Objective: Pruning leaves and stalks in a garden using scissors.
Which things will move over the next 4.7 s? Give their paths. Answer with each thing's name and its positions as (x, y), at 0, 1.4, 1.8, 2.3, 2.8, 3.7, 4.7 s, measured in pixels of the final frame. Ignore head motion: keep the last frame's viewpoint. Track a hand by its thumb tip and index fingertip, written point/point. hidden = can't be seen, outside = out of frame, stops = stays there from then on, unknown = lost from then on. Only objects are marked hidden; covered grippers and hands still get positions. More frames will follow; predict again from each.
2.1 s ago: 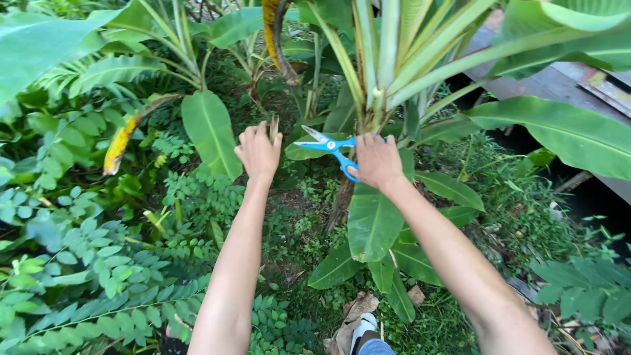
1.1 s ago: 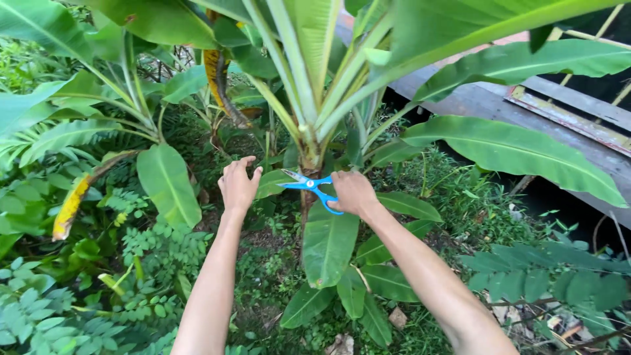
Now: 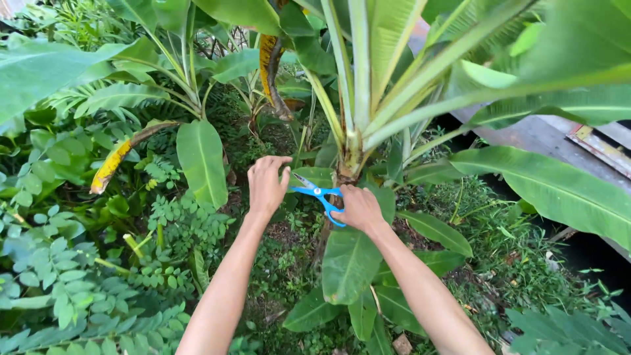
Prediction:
blue-handled scissors: (320, 193) (405, 205) (402, 203) (415, 212) (418, 188) (408, 134) (433, 142)
broad banana leaf with pale underside: (577, 54) outside outside (488, 70) (458, 63) (480, 33) (508, 41)
left hand: (287, 167)/(287, 159) (424, 141)/(434, 117) (421, 143)/(427, 124) (426, 120)/(426, 100) (410, 117)/(410, 108) (441, 92)/(430, 70) (451, 87)/(433, 75)
right hand: (333, 212)/(344, 195) (408, 234)/(433, 214) (403, 233)/(429, 215) (404, 239)/(440, 226) (410, 220)/(444, 198) (405, 163)/(434, 148) (423, 174)/(459, 152)

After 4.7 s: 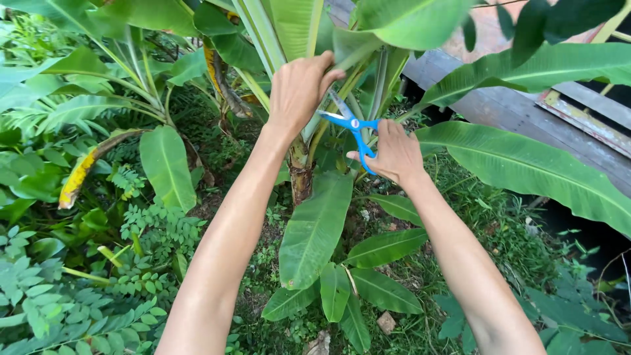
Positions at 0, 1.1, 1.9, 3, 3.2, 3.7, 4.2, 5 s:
blue-handled scissors: (356, 125) (242, 184) (154, 234) (247, 245) (242, 240) (243, 231) (240, 241) (261, 236)
broad banana leaf with pale underside: (404, 20) (164, 104) (78, 168) (224, 190) (230, 204) (232, 221) (215, 231) (248, 231)
left hand: (346, 72)/(331, 61) (183, 246)/(177, 253) (170, 318)/(147, 326) (237, 312)/(224, 296) (238, 310)/(228, 302) (227, 293)/(219, 281) (232, 301)/(221, 292) (244, 281)/(236, 287)
right hand: (349, 157)/(382, 132) (255, 214)/(276, 182) (165, 261)/(195, 232) (251, 262)/(270, 252) (246, 257)/(267, 250) (244, 247)/(265, 239) (243, 257)/(262, 248) (269, 253)/(287, 242)

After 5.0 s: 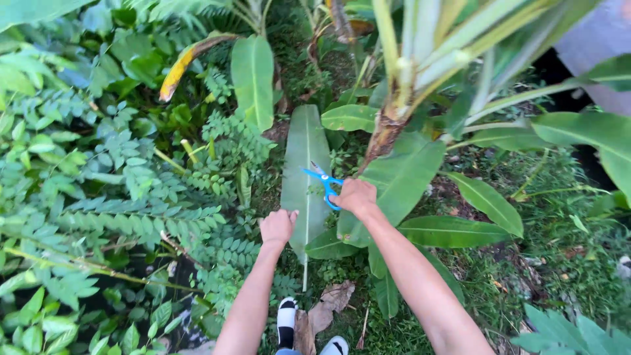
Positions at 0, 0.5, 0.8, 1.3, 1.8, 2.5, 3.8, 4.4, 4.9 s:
blue-handled scissors: (326, 179) (385, 192) (409, 185) (432, 158) (514, 197) outside outside outside outside
left hand: (298, 216)/(288, 218) (353, 208)/(346, 207) (376, 190)/(368, 190) (414, 149)/(411, 147) (480, 179)/(486, 175) (563, 248)/(570, 248) outside outside outside
right hand: (329, 199)/(349, 194) (387, 214)/(406, 208) (409, 207)/(431, 202) (431, 176)/(455, 174) (495, 219)/(531, 227) (615, 298)/outside outside outside outside

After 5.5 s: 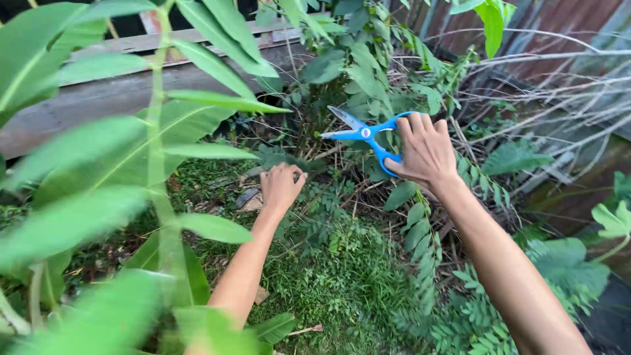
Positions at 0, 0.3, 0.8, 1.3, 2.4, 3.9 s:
blue-handled scissors: (368, 134) (404, 142) (427, 118) (469, 144) (330, 105) (332, 117)
thin shrub branch with paired leaves: (418, 229) (418, 229) (418, 229) (418, 229) (255, 267) (268, 241)
left hand: (302, 177)/(299, 174) (327, 176)/(316, 182) (324, 178)/(321, 177) (404, 180)/(419, 151) (285, 155)/(284, 138) (290, 157)/(288, 143)
right hand: (385, 160)/(406, 127) (422, 169)/(441, 136) (437, 153)/(466, 118) (484, 177)/(513, 145) (354, 131)/(359, 85) (350, 136)/(367, 124)

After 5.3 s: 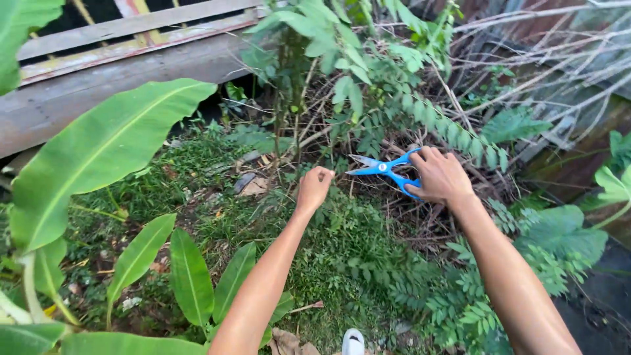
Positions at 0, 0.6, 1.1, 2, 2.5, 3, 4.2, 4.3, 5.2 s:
blue-handled scissors: (385, 169) (275, 181) (210, 194) (197, 246) (166, 272) (83, 292) (118, 232) (123, 210) (65, 236)
left hand: (332, 172)/(331, 173) (231, 199)/(233, 205) (176, 224)/(176, 234) (180, 354)/outside (161, 306)/(138, 301) (66, 303)/(36, 291) (73, 267)/(69, 262) (78, 255)/(77, 252) (34, 270)/(12, 271)
right hand: (407, 188)/(415, 160) (298, 200)/(302, 171) (237, 202)/(232, 176) (225, 248)/(223, 232) (180, 286)/(194, 271) (100, 304)/(126, 293) (123, 244)/(150, 238) (129, 222)/(155, 218) (79, 231)/(101, 237)

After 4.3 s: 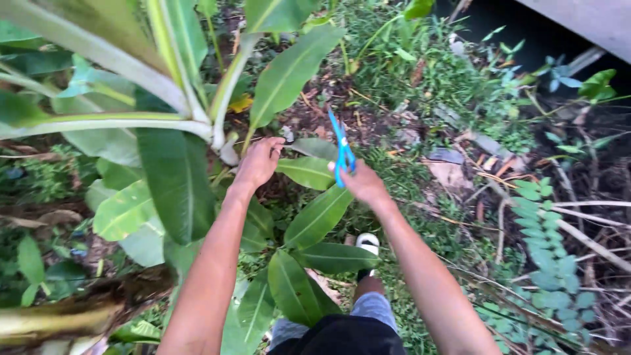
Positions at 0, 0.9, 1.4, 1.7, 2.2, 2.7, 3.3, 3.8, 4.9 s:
blue-handled scissors: (343, 145) (287, 126) (241, 107) (257, 105) (372, 83) (441, 61) (410, 48) outside outside
left hand: (278, 147)/(281, 140) (238, 148)/(229, 130) (212, 138)/(206, 115) (220, 136)/(217, 117) (299, 117)/(301, 110) (359, 81)/(363, 77) (349, 66)/(351, 63) (313, 24)/(313, 12) outside
right hand: (332, 170)/(351, 177) (296, 145)/(305, 148) (240, 124)/(268, 138) (263, 122)/(275, 132) (371, 107)/(392, 109) (440, 83)/(451, 94) (412, 67)/(428, 80) (382, 15)/(402, 9) outside/(487, 1)

